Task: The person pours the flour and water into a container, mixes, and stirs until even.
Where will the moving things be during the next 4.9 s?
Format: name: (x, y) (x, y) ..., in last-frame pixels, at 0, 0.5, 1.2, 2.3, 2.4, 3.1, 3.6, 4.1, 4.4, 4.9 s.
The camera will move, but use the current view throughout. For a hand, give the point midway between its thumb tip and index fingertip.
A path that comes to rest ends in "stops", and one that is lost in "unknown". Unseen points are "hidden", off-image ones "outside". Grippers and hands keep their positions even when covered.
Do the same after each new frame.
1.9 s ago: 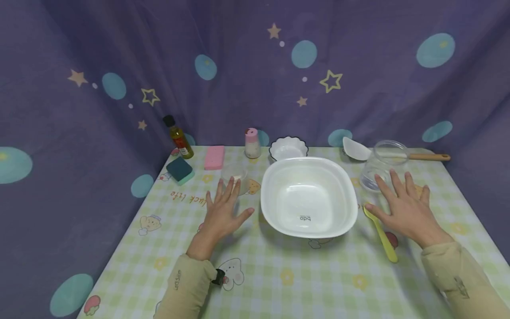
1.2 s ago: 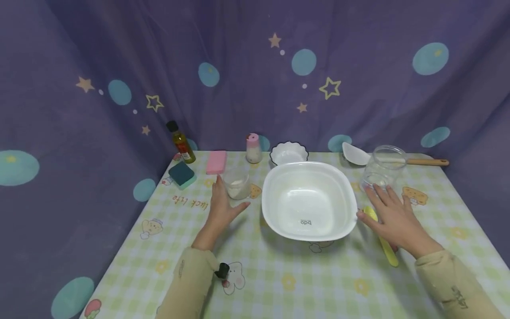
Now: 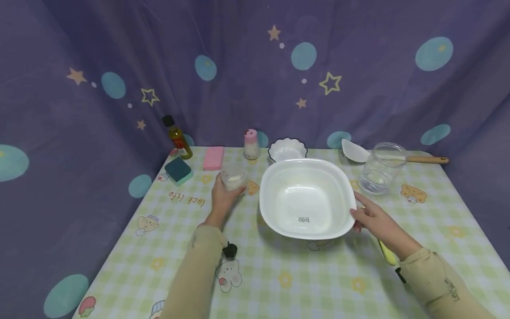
small clear cup of flour: (233, 175) (234, 169) (272, 166) (297, 181) (298, 182) (299, 185) (300, 187) (291, 177) (283, 167) (249, 154)
left hand: (228, 179) (228, 171) (258, 165) (285, 173) (286, 174) (287, 177) (288, 179) (279, 172) (272, 167) (244, 153)

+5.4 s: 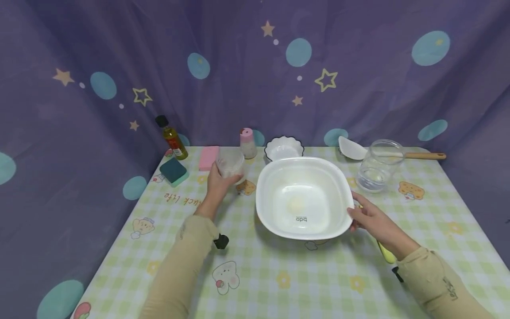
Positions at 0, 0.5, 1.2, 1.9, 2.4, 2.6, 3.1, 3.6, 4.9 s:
small clear cup of flour: (231, 165) (234, 173) stops
large clear water cup: (380, 165) (380, 165) (380, 165) (380, 165) (380, 165) (380, 165) (380, 165) (380, 164) (362, 159)
left hand: (226, 166) (227, 174) (224, 181) (256, 196) stops
right hand: (341, 199) (341, 199) (341, 199) (351, 198) (390, 170) (385, 164) (377, 160) (375, 159) (360, 163)

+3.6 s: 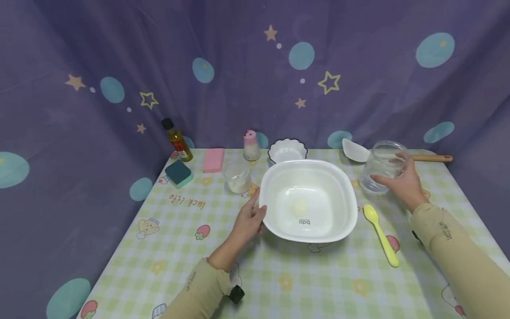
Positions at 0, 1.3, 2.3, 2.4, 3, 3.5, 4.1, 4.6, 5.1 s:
large clear water cup: (383, 167) (364, 161) (345, 172) (345, 172) (342, 173) stops
right hand: (379, 162) (362, 165) (345, 173) (345, 173) (341, 174) stops

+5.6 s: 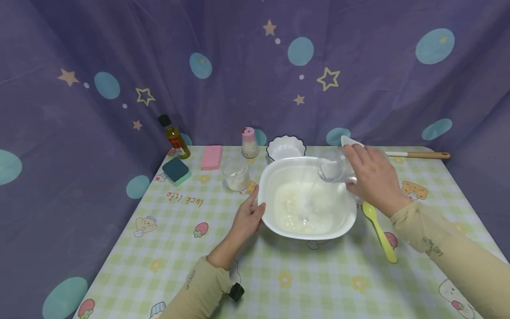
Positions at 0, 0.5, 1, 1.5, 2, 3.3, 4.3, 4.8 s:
large clear water cup: (343, 166) (368, 150) (378, 163) stops
yellow plastic spoon: (380, 231) (380, 231) (380, 231) (380, 231) (380, 231) (383, 220) (341, 178) (321, 197)
right hand: (342, 166) (365, 150) (372, 158) (381, 161) (384, 198) (385, 244) (353, 186) (326, 188)

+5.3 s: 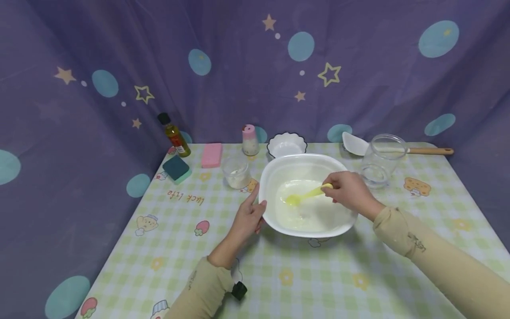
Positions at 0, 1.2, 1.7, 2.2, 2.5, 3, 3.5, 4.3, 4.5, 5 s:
yellow plastic spoon: (309, 195) (325, 209) (305, 200) (321, 185) (335, 185) (335, 206) (309, 214) (309, 189) (319, 184) (341, 189)
right hand: (318, 190) (331, 200) (315, 198) (329, 186) (342, 184) (342, 200) (320, 208) (319, 191) (327, 185) (345, 185)

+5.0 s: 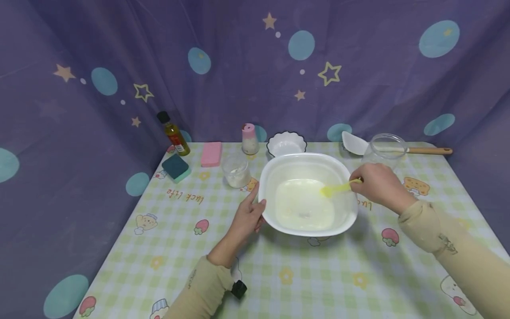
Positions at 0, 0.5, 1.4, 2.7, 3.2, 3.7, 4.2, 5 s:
yellow plastic spoon: (341, 188) (342, 202) (309, 192) (342, 200) (330, 213) (305, 209) (306, 191) (337, 188)
right hand: (345, 184) (345, 196) (321, 193) (346, 194) (334, 205) (314, 202) (314, 191) (343, 186)

